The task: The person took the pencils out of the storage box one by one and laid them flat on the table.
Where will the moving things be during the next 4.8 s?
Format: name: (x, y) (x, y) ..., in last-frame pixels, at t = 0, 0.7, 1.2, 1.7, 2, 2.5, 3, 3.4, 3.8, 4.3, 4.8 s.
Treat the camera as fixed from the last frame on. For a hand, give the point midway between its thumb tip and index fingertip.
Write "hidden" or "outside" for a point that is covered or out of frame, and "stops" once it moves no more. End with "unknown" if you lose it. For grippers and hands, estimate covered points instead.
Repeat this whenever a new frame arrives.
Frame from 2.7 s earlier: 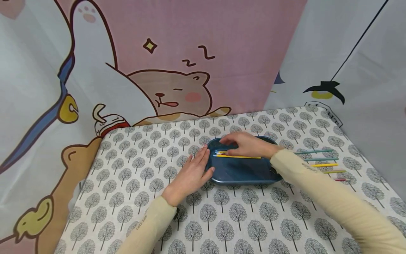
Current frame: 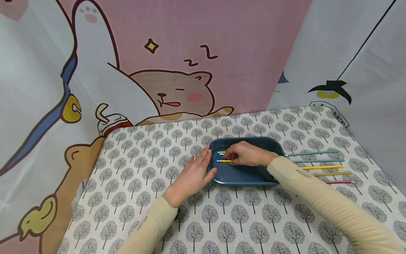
yellow pencil with blue eraser: (226, 161) (226, 164) (227, 161) (227, 156) (228, 153) (234, 147) (252, 142) (273, 139) (283, 139) (291, 139) (291, 142)
right hand: (231, 161) (233, 164) (233, 161) (233, 157) (234, 153) (240, 147) (259, 142) (280, 139) (291, 138) (298, 138) (297, 141)

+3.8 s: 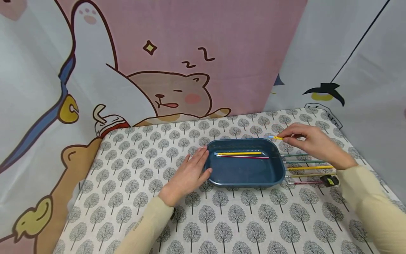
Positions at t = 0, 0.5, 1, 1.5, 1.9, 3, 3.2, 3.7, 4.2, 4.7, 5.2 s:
yellow pencil with blue eraser: (278, 138) (286, 139) (287, 142) (284, 145) (282, 146) (286, 150) (285, 150) (286, 151) (302, 150) stops
right hand: (286, 139) (293, 139) (293, 142) (291, 145) (289, 146) (291, 151) (291, 151) (291, 151) (290, 145) (291, 136) (279, 135)

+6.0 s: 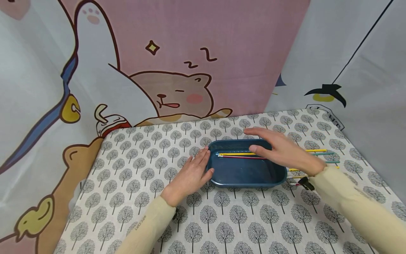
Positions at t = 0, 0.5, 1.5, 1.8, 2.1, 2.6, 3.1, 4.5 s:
red pencil with white eraser: (245, 157) (245, 157) (245, 157) (245, 157) (245, 157) (227, 156) (227, 158) (227, 163)
right hand: (251, 139) (236, 138) (226, 150) (227, 152) (228, 154) (228, 157) (229, 159) (231, 163)

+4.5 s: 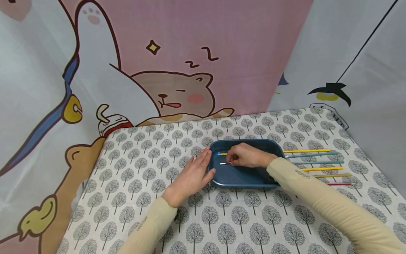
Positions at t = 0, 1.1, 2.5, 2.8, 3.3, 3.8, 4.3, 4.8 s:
red pencil with white eraser: (229, 163) (227, 155) (252, 143) (262, 145) (282, 151) (297, 163) (307, 176) (309, 186)
right hand: (233, 164) (232, 157) (259, 146) (269, 147) (291, 155) (305, 167) (316, 179) (318, 189)

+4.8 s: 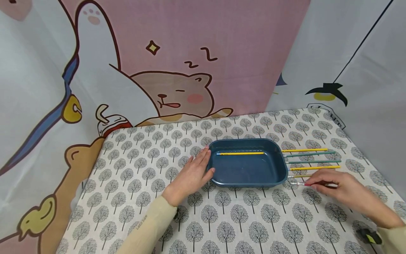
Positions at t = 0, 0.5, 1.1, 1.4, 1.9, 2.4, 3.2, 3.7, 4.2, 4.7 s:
red pencil with white eraser: (307, 184) (306, 188) (304, 189) (305, 190) (305, 189) (305, 189) stops
right hand: (316, 187) (312, 190) (310, 191) (309, 191) (309, 191) (309, 191) (309, 191) (311, 185) (314, 169) (288, 149)

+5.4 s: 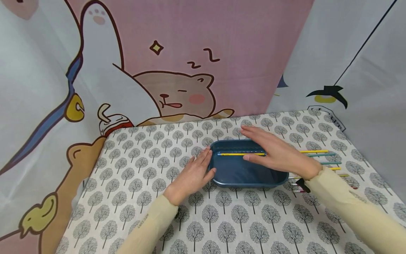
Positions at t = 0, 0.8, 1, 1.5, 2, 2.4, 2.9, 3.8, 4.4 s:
yellow pencil with blue eraser: (242, 154) (242, 154) (242, 154) (242, 154) (242, 154) (242, 154) (231, 158) (229, 162) (229, 164)
right hand: (246, 144) (231, 146) (230, 150) (229, 152) (228, 154) (229, 156) (230, 159) (232, 163) (233, 164)

